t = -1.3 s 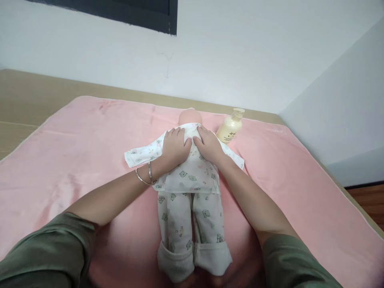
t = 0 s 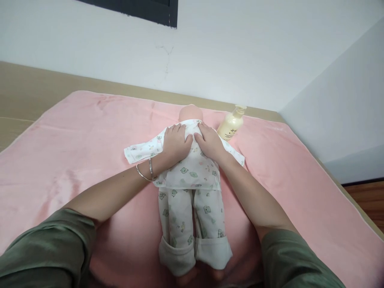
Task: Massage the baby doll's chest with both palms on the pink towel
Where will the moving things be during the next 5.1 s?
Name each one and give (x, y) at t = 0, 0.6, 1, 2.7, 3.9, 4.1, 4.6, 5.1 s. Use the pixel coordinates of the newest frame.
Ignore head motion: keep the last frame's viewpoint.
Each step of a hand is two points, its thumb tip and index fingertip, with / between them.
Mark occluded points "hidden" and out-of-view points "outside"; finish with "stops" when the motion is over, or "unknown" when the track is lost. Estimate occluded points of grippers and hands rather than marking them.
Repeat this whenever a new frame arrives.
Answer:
right hand: (195, 132)/(197, 122) (195, 132)/(198, 122) (194, 137)/(190, 129) (196, 133)/(192, 129) (198, 133)/(193, 127) (201, 130)/(195, 118) (195, 137)/(190, 125) (197, 135)/(191, 125)

